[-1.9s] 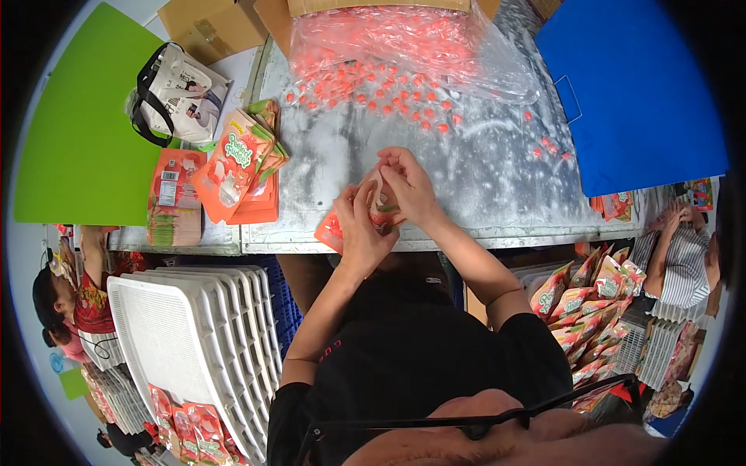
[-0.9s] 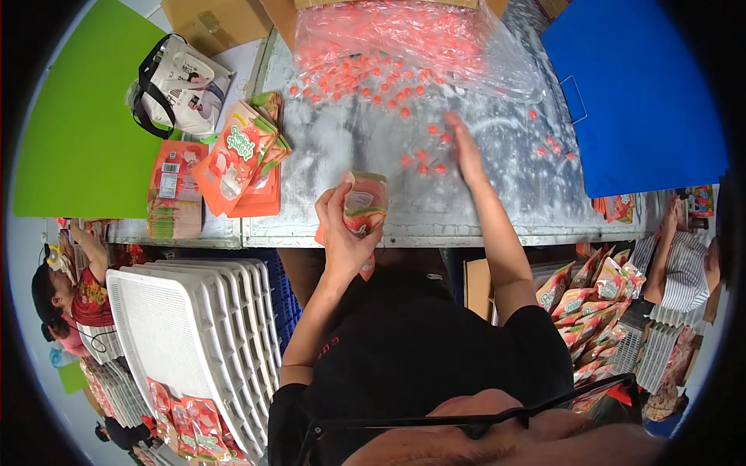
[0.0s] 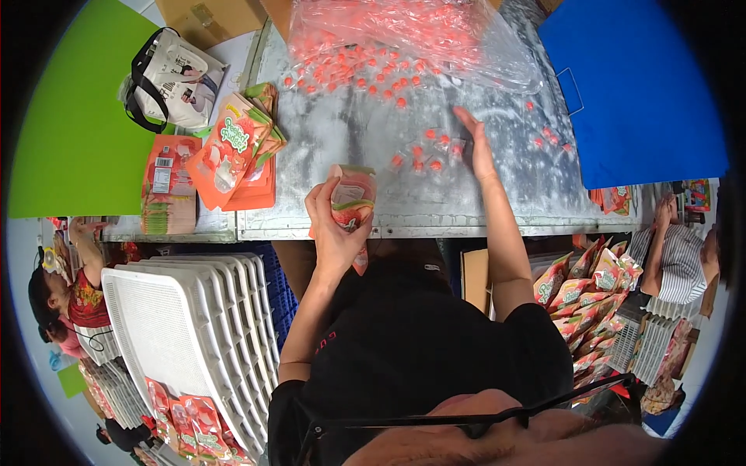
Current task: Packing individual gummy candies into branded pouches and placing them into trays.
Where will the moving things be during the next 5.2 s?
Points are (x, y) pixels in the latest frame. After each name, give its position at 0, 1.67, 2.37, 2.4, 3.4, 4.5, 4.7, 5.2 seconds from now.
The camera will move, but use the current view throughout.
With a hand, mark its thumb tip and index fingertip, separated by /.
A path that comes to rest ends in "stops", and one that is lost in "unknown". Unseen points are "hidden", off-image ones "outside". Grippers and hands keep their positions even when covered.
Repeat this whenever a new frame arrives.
red gummy pouch: (350, 203) (342, 204) (358, 189) (361, 188) (356, 178) (335, 200) stops
handful of wrapped red gummies: (429, 150) (429, 150) (405, 149) (406, 141) hidden hidden hidden hidden
handful of wrapped red gummies: hidden hidden (395, 94) (395, 94) (384, 85) (404, 145) stops
left hand: (364, 215)/(336, 176) (357, 214)/(329, 175) (372, 208)/(332, 167) (372, 207)/(335, 166) (371, 198)/(334, 158) (351, 218)/(312, 182) stops
right hand: (457, 129)/(452, 111) (432, 129)/(424, 112) (403, 149)/(402, 143) (406, 142)/(405, 137) (374, 117)/(368, 89) (414, 141)/(411, 121) (436, 123)/(430, 106) (420, 132)/(417, 103)

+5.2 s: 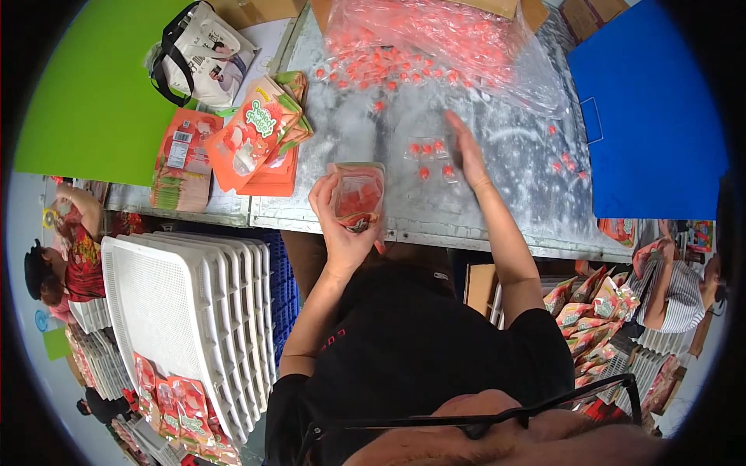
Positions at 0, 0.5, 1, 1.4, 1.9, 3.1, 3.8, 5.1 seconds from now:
red gummy pouch: (358, 198) (395, 217) (409, 174) (413, 163) (412, 184) (410, 226) (388, 189) (391, 200)
handful of wrapped red gummies: (431, 157) (426, 171) (467, 131) hidden hidden hidden hidden hidden
left hand: (372, 217)/(335, 176) (408, 225)/(374, 187) (424, 197)/(399, 149) (432, 187)/(401, 139) (393, 204)/(387, 145) (402, 205)/(400, 199) (357, 166)/(371, 166) (402, 198)/(372, 167)
right hand: (447, 142)/(448, 113) (416, 175)/(412, 163) (478, 111)/(464, 108) (470, 129)/(450, 126) (441, 184)/(434, 177) (403, 213)/(400, 210) (409, 159)/(407, 156) (398, 164)/(395, 160)

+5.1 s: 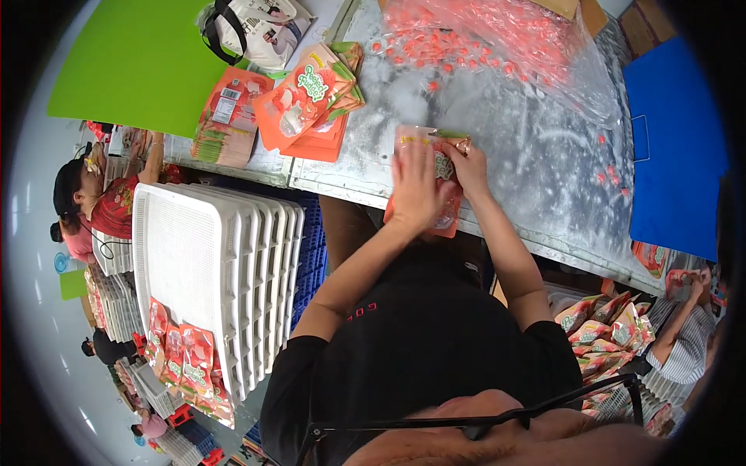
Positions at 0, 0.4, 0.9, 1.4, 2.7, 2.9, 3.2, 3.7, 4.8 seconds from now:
red gummy pouch: (434, 181) (429, 179) (417, 183) (163, 232) (192, 354) (192, 354) hidden hidden hidden
red gummy pouch: (298, 98) (298, 98) (298, 98) (298, 98) (298, 98) (298, 98) (296, 99) (355, 174) (394, 207)
left hand: (445, 180)/(419, 143) (457, 189)/(430, 146) (396, 151)/(403, 153) (149, 254)/(152, 240) (215, 102)/(209, 111) (328, 59)/(305, 73) (332, 74)/(315, 77) (379, 137)/(378, 145) (404, 174)/(397, 175)
right hand: (445, 145)/(443, 142) (443, 143)/(441, 141) (436, 141)/(431, 138) (400, 129)/(390, 123) (421, 169)/(418, 170) (412, 178)/(410, 176) (410, 181)/(407, 178) (410, 167)/(403, 143) (375, 232)/(370, 221)

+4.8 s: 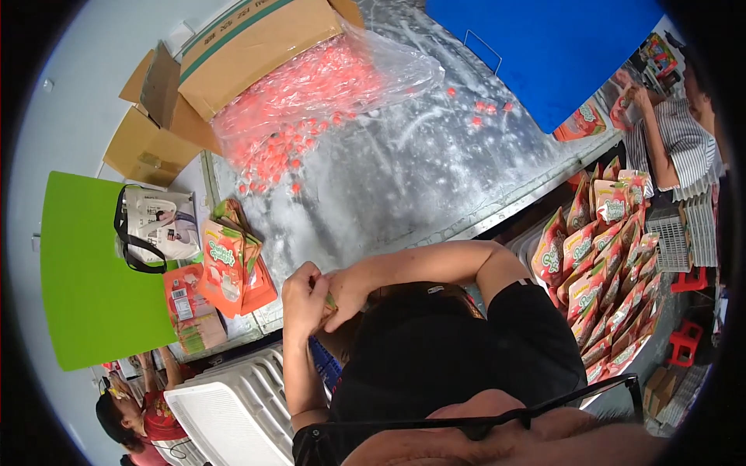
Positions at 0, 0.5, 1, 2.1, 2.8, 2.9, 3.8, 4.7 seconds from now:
red gummy pouch: (330, 305) (351, 307) (318, 259) (184, 82) (285, 147) (285, 144) (220, 116) (219, 98)
clear plastic liner bag of candies: (315, 93) (315, 93) (318, 95) (301, 76) (308, 101) (309, 103) (304, 81) (309, 79)
cardboard box with green stripes: (259, 49) (259, 49) (259, 49) (259, 49) (259, 49) (259, 49) (245, 42) (235, 28)
left hand: (318, 277)/(315, 281) (344, 313)/(343, 254) (311, 268)/(311, 229) (169, 92)/(173, 76) (291, 141)/(298, 141) (290, 136)/(299, 138) (242, 90)/(222, 79) (242, 87)/(230, 71)
right hand: (331, 332)/(325, 325) (346, 303)/(350, 302) (424, 99)/(432, 90) (346, 3)/outside (350, 40)/(354, 42) (354, 46)/(358, 52) outside (383, 15)/(377, 19)

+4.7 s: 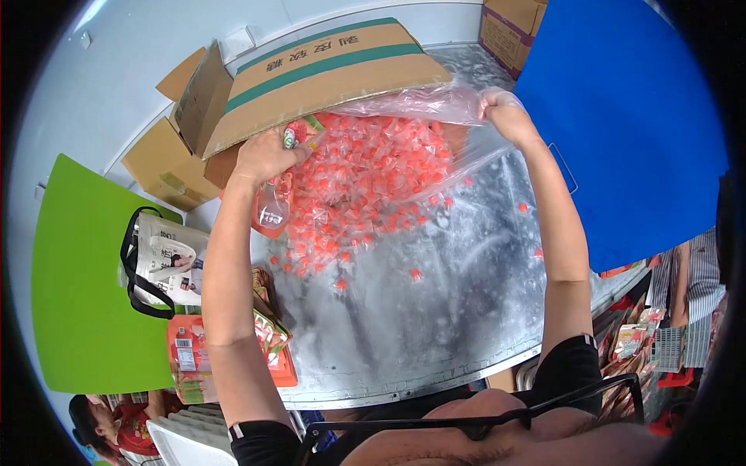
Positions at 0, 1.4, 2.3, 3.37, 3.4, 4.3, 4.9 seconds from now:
red gummy pouch: (283, 177) (315, 224) (340, 403) (335, 414) (335, 414) (335, 391) (348, 379)
clear plastic liner bag of candies: (379, 154) (376, 176) stops
cardboard box with green stripes: (326, 82) (344, 325) stops
handful of wrapped red gummies: hidden hidden (394, 290) (378, 307) (377, 308) (395, 332) (365, 349)
left hand: (307, 153)/(294, 121) (327, 210)/(302, 161) (344, 406)/(329, 384) (340, 416)/(323, 395) (340, 417)/(326, 398) (350, 395)/(322, 364) (372, 387)/(339, 358)
right hand: (485, 111)/(478, 114) (415, 206)/(421, 181) (407, 288)/(402, 268) (375, 324)/(362, 304) (375, 329)/(362, 309) (381, 339)/(375, 329) (353, 343)/(349, 337)

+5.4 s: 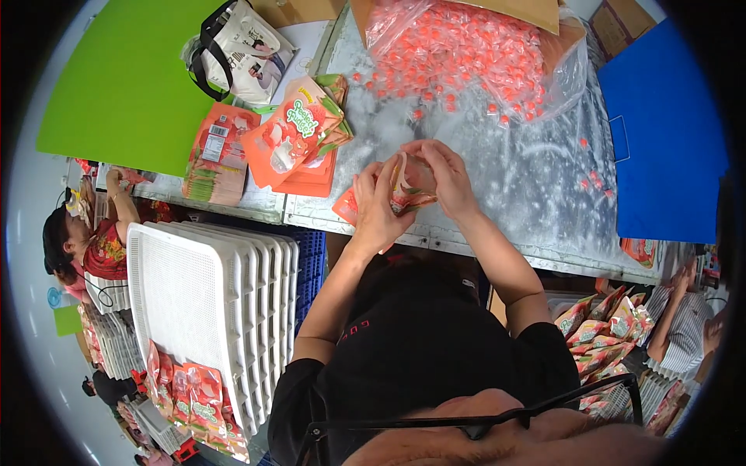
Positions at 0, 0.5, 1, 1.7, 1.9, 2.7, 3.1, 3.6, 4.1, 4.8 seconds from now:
red gummy pouch: (396, 189) (374, 195) (372, 202) (368, 206) (368, 206) (369, 204) (394, 201) (410, 197) (366, 189) (366, 202)
handful of wrapped red gummies: hidden (430, 101) (453, 156) (456, 160) (461, 165) (458, 172) (459, 184) (442, 163) hidden hidden
handful of wrapped red gummies: hidden hidden hidden hidden hidden hidden hidden hidden (405, 98) (456, 154)
left hand: (410, 211)/(396, 156) (388, 208)/(351, 158) (387, 217)/(349, 168) (384, 221)/(346, 174) unknown
right hand: (428, 144)/(410, 149) (411, 116)/(417, 95) (508, 141)/(492, 127) (458, 151)/(459, 137) (471, 158)/(471, 145) (478, 162)/(477, 141) (443, 189)/(444, 175) (449, 152)/(439, 142) (402, 139)/(409, 111) (483, 134)/(469, 124)

